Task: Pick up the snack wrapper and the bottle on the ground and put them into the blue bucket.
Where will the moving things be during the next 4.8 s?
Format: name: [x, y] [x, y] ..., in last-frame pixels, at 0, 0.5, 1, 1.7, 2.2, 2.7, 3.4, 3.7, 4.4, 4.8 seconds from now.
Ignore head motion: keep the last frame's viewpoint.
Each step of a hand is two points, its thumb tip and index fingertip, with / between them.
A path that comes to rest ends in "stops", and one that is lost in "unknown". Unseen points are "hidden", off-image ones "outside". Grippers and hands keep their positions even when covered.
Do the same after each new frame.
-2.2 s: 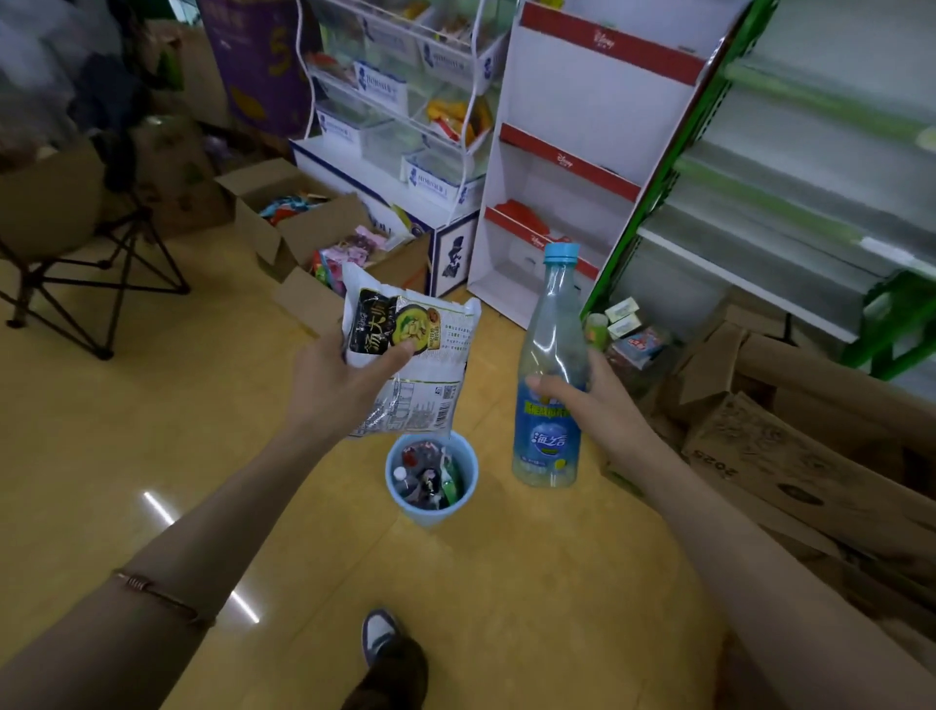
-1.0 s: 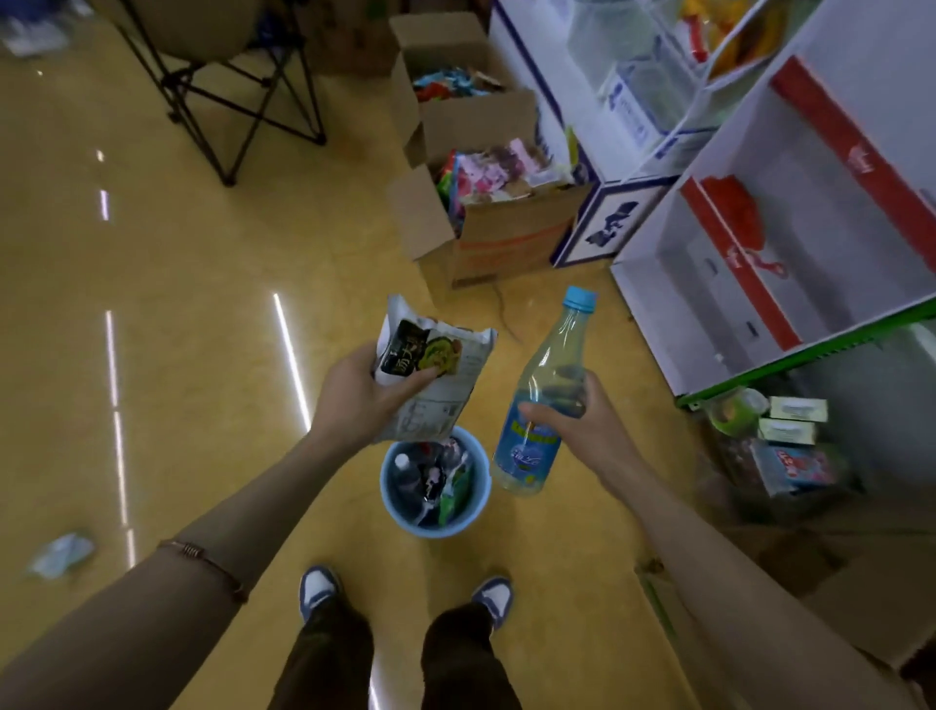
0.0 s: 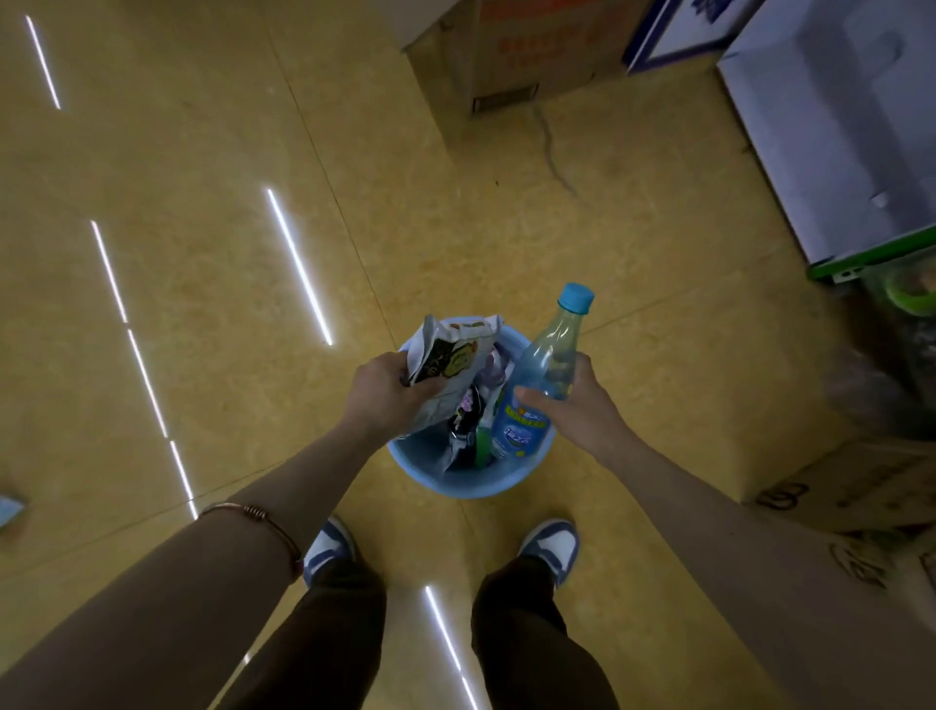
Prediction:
white and black snack wrapper: [449, 369] [460, 395] [455, 388] [447, 390] [447, 390] [447, 390] hidden hidden hidden hidden
clear bottle with blue label and cap: [538, 379] [518, 399] [496, 394] [501, 404] [501, 404] [501, 404] hidden hidden hidden hidden
left hand: [440, 377]/[425, 374] [441, 404]/[430, 400] [438, 393]/[421, 392] [451, 387]/[426, 346] [180, 417]/[255, 359] unknown
right hand: [519, 387]/[552, 352] [495, 410]/[531, 388] [477, 406]/[512, 387] [534, 397]/[579, 379] [629, 293]/[640, 213] unknown

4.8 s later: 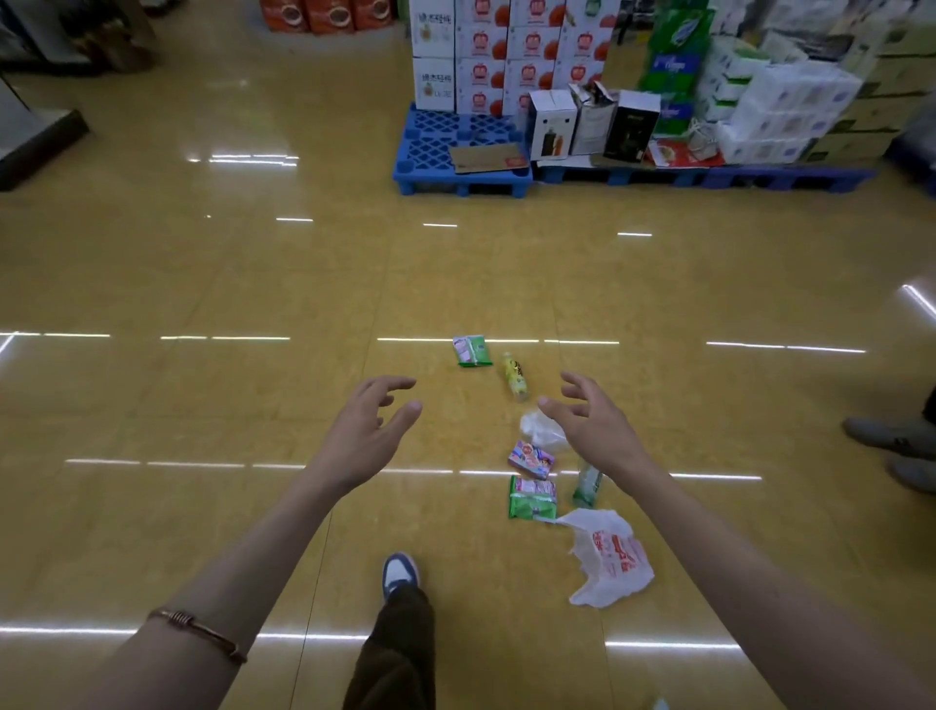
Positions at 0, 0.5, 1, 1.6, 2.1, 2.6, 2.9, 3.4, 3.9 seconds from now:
left hand: [417, 397]/[418, 377] [418, 234]/[418, 223] [476, 176]/[473, 165] [497, 186]/[496, 179] [497, 235]/[505, 224] [487, 323]/[505, 309] [468, 350]/[497, 337] [473, 349]/[492, 348] [467, 356]/[483, 345]
right hand: [539, 394]/[560, 367] [515, 246]/[540, 238] [537, 183]/[556, 183] [546, 194]/[563, 199] [535, 244]/[554, 247] [516, 325]/[535, 325] [509, 352]/[530, 348] [505, 373]/[523, 366] [504, 368]/[523, 364]

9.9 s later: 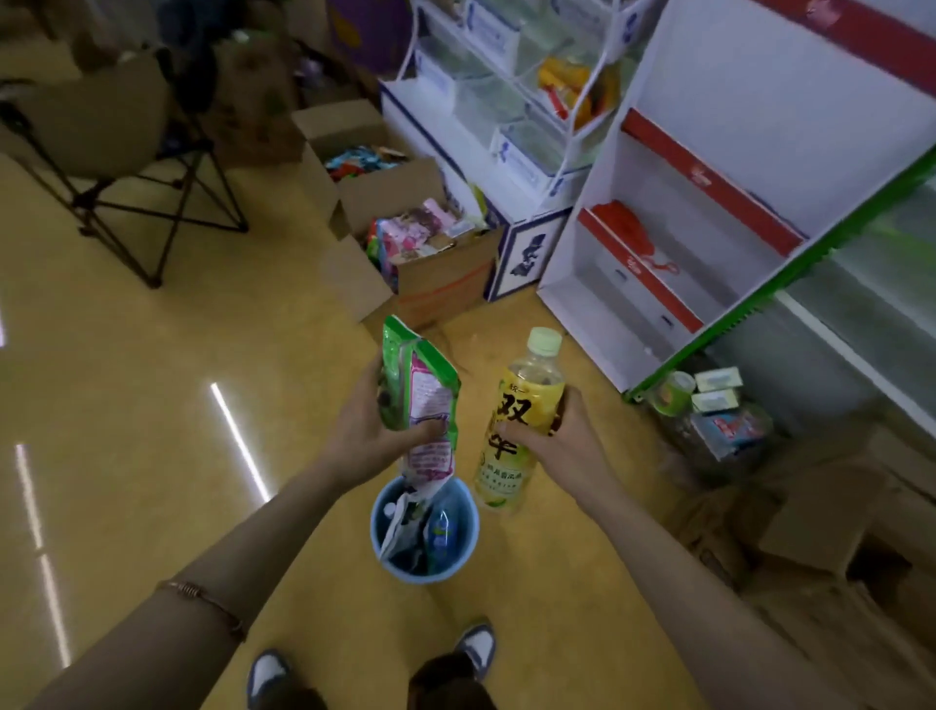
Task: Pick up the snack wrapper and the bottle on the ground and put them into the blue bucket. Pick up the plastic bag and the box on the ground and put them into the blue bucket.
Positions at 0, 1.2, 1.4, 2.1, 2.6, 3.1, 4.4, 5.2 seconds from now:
green and pink snack wrapper: [421, 400] [395, 508] [366, 509] [377, 499] [402, 503] [404, 491] [400, 498] [400, 498]
yellow-label drink bottle: [521, 422] [442, 504] [433, 514] [429, 517] [426, 518] [424, 515] [426, 525] [426, 525]
left hand: [444, 429]/[410, 352] [415, 517]/[377, 471] [390, 521]/[355, 475] [388, 507]/[350, 469] [397, 515]/[394, 496] [395, 505]/[388, 490] [423, 452]/[423, 435] outside
right hand: [497, 423]/[535, 391] [431, 503]/[449, 486] [425, 518]/[442, 502] [418, 518]/[439, 503] [414, 518]/[441, 508] [413, 521]/[443, 500] [458, 445]/[472, 438] outside/[18, 443]

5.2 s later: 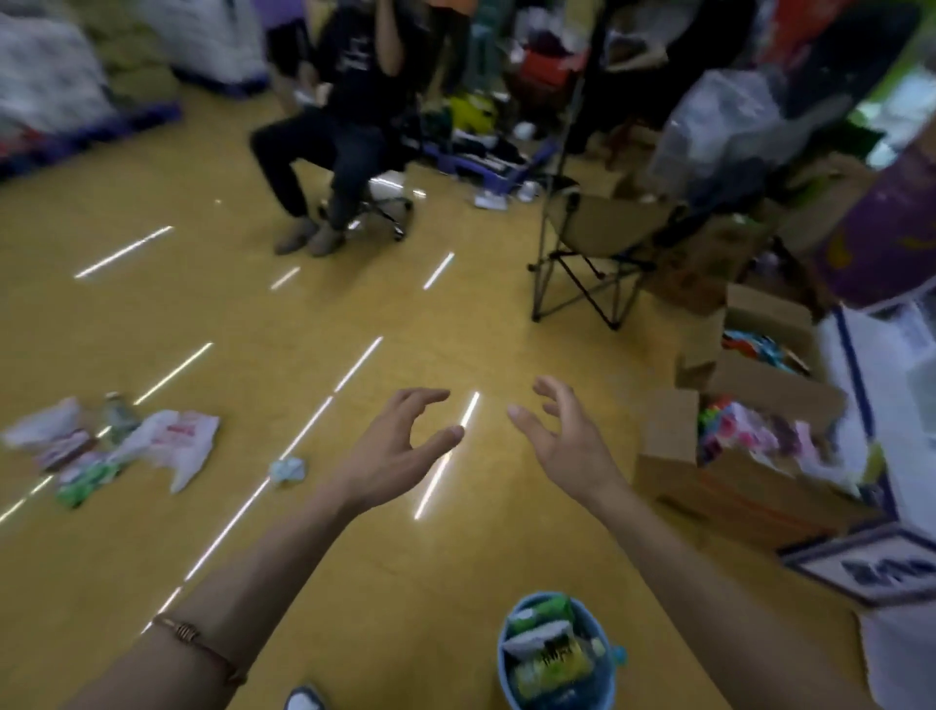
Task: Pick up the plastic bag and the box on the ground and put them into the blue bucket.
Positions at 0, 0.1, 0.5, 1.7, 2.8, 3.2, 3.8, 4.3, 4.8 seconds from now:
left hand: [460, 424]/[454, 386] [363, 393]/[361, 360] outside outside outside outside outside outside outside
right hand: [511, 401]/[534, 369] [436, 367]/[464, 333] [109, 272]/[161, 238] outside outside outside outside outside outside

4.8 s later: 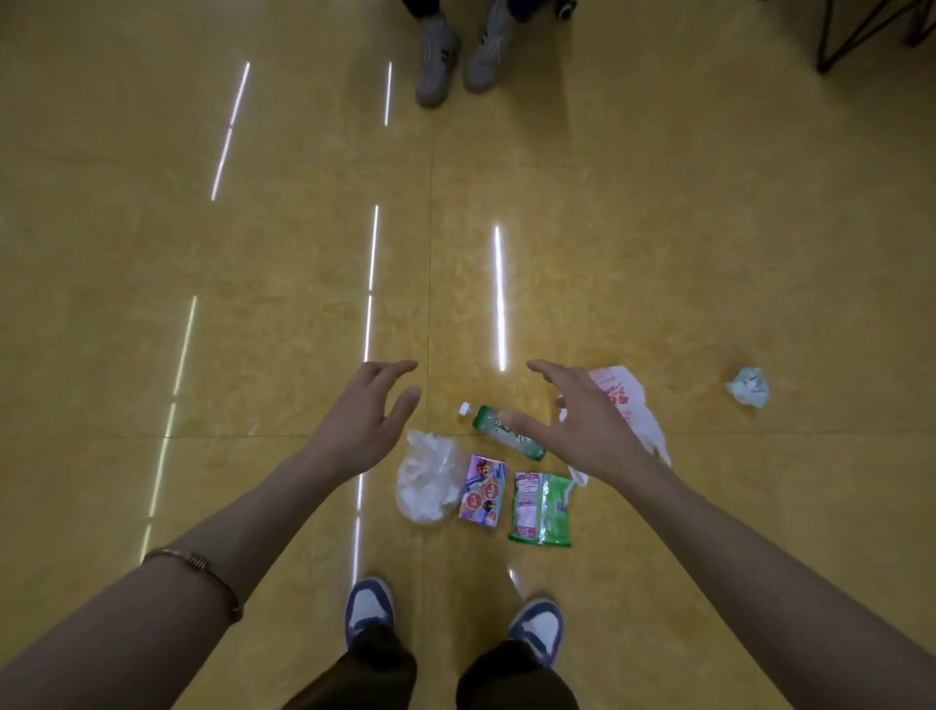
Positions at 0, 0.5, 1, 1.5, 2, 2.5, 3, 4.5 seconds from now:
crumpled clear plastic bag: [430, 477] [430, 477] [435, 479] [440, 479] [433, 482] [453, 470] hidden hidden
pink and purple snack box: [483, 490] [483, 490] [479, 494] [479, 494] [487, 492] [545, 474] outside hidden
left hand: [415, 387]/[414, 357] [446, 444]/[443, 411] [452, 491]/[443, 439] [449, 488]/[446, 438] [445, 487]/[429, 434] [473, 468]/[438, 378] unknown
right hand: [501, 412]/[527, 355] [472, 452]/[492, 421] [462, 481]/[483, 452] [457, 482]/[481, 456] [466, 482]/[489, 448] [524, 457]/[585, 399] outside unknown

